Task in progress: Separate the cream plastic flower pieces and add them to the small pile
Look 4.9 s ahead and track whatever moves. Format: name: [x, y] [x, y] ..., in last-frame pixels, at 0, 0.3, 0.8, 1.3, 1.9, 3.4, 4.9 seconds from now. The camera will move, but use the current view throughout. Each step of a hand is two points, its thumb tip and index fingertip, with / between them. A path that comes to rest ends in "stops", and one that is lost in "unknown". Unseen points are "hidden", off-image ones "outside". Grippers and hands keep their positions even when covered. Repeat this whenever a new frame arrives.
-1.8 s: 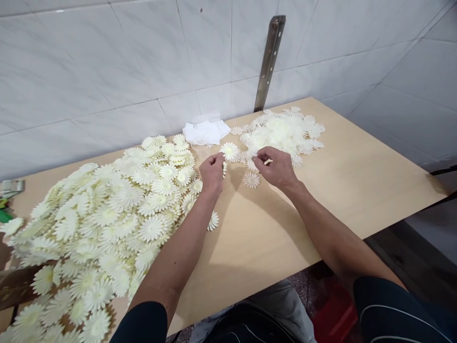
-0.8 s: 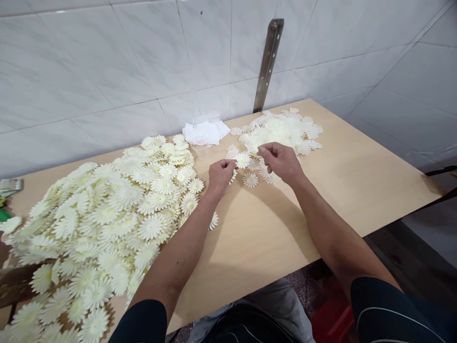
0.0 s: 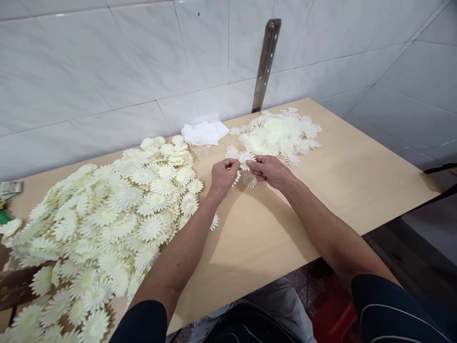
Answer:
left hand: [241, 163]/[241, 166] [241, 165]/[242, 167] [241, 157]/[240, 164] [243, 149]/[241, 165] [244, 156]/[238, 168] [245, 164]/[245, 176] [242, 157]/[239, 162]
right hand: [241, 164]/[253, 166] [238, 164]/[250, 169] [244, 154]/[257, 169] [243, 152]/[253, 172] [238, 161]/[251, 170] [242, 162]/[250, 170] [237, 168]/[252, 171]

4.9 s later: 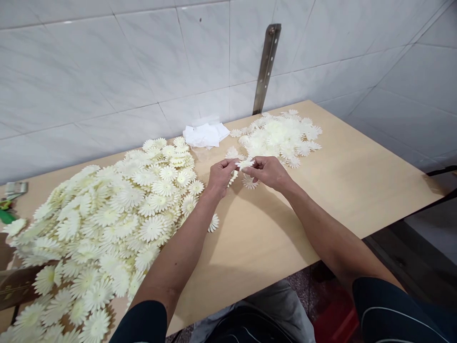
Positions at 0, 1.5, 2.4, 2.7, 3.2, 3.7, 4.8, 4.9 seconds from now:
thin stack of cream flower pieces: [245, 164] [247, 159] [249, 161] [247, 162] [242, 160] [234, 155] [237, 157] [239, 158]
left hand: [243, 158]/[239, 164] [242, 157]/[245, 158] [243, 153]/[244, 165] [243, 151]/[243, 167] [239, 156]/[240, 164] [229, 153]/[230, 164] [230, 156]/[232, 165] [232, 157]/[234, 165]
right hand: [238, 169]/[252, 173] [244, 161]/[253, 169] [256, 144]/[264, 166] [246, 153]/[261, 173] [239, 167]/[246, 165] [245, 165]/[252, 172] [255, 154]/[261, 165] [255, 153]/[262, 160]

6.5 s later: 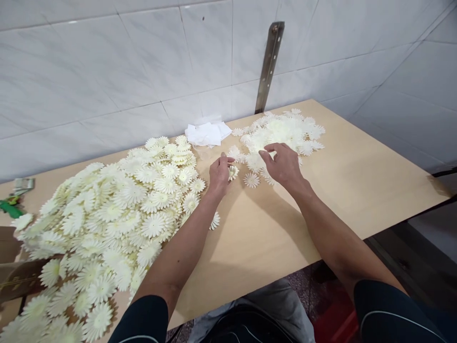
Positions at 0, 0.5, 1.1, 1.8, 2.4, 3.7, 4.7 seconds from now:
thick stack of cream flower pieces: [243, 172] [245, 167] [248, 165] [247, 170] [245, 161] [247, 164] [249, 165]
right hand: [256, 148]/[261, 154] [238, 164]/[251, 172] [248, 152]/[261, 170] [243, 159]/[245, 162] [248, 155]/[249, 164] [239, 160]/[254, 172] [246, 152]/[259, 167]

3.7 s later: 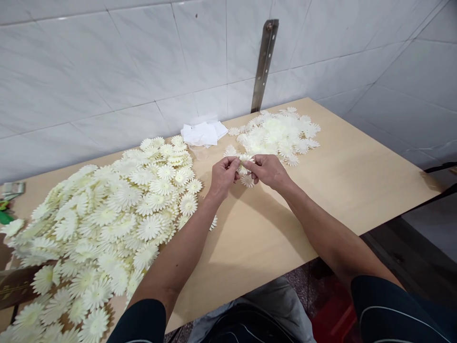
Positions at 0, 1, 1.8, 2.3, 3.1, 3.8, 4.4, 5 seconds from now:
thick stack of cream flower pieces: [244, 164] [246, 165] [238, 156] [240, 159] [245, 163] [240, 163] [237, 161] [236, 163]
right hand: [236, 160]/[251, 172] [243, 152]/[256, 167] [246, 162]/[235, 156] [240, 162]/[242, 158] [248, 151]/[253, 165] [258, 137]/[264, 155] [259, 140]/[263, 148] [231, 158]/[238, 163]

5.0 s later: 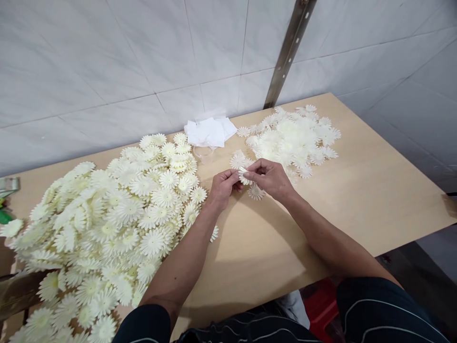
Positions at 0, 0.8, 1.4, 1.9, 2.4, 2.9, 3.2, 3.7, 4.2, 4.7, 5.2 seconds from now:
thick stack of cream flower pieces: [245, 175] [251, 181] [251, 179] [249, 174] [248, 179] [251, 179] [249, 177] [246, 181] [239, 182] stops
cream plastic flower piece: hidden hidden hidden hidden hidden [257, 171] [266, 166] [253, 171] [255, 171] [260, 168] [278, 159]
left hand: [248, 170]/[243, 177] [253, 172]/[245, 182] [252, 172]/[245, 181] [249, 168]/[242, 179] [252, 170]/[244, 180] [252, 170]/[245, 180] [249, 171]/[243, 179] [246, 163]/[246, 171] [254, 179]/[247, 168] [247, 171]/[244, 174] [244, 166]/[242, 172]
right hand: [240, 171]/[248, 174] [249, 172]/[253, 179] [269, 153]/[278, 168] [264, 160]/[266, 162] [246, 176]/[250, 177] [260, 158]/[270, 178] [265, 150]/[273, 171] [253, 163]/[263, 181] [254, 161]/[264, 180] [259, 157]/[269, 176] [284, 146]/[280, 151]

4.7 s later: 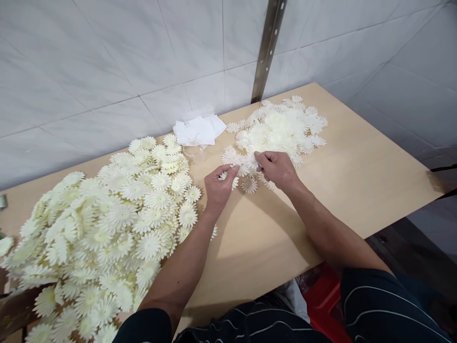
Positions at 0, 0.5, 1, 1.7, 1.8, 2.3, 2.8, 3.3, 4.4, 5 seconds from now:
thick stack of cream flower pieces: [228, 179] [231, 180] [234, 174] [234, 176] [237, 180] [236, 176] [237, 179] [235, 176] [233, 170] [244, 166]
cream plastic flower piece: [251, 162] [266, 151] hidden hidden hidden hidden hidden hidden hidden hidden
left hand: [238, 165]/[235, 169] [234, 161]/[234, 168] [232, 160]/[232, 161] [233, 176]/[232, 179] [232, 177]/[231, 182] [232, 176]/[234, 175] [233, 175]/[229, 183] [233, 172]/[234, 174] [231, 165]/[228, 161] [236, 162]/[235, 164]
right hand: [249, 151]/[261, 169] [271, 137]/[268, 143] [252, 153]/[251, 156] [209, 164]/[203, 157] [200, 165]/[194, 158] [205, 161]/[206, 168] [197, 166]/[201, 167] [196, 168]/[197, 169] [235, 174]/[232, 169] [242, 160]/[251, 172]

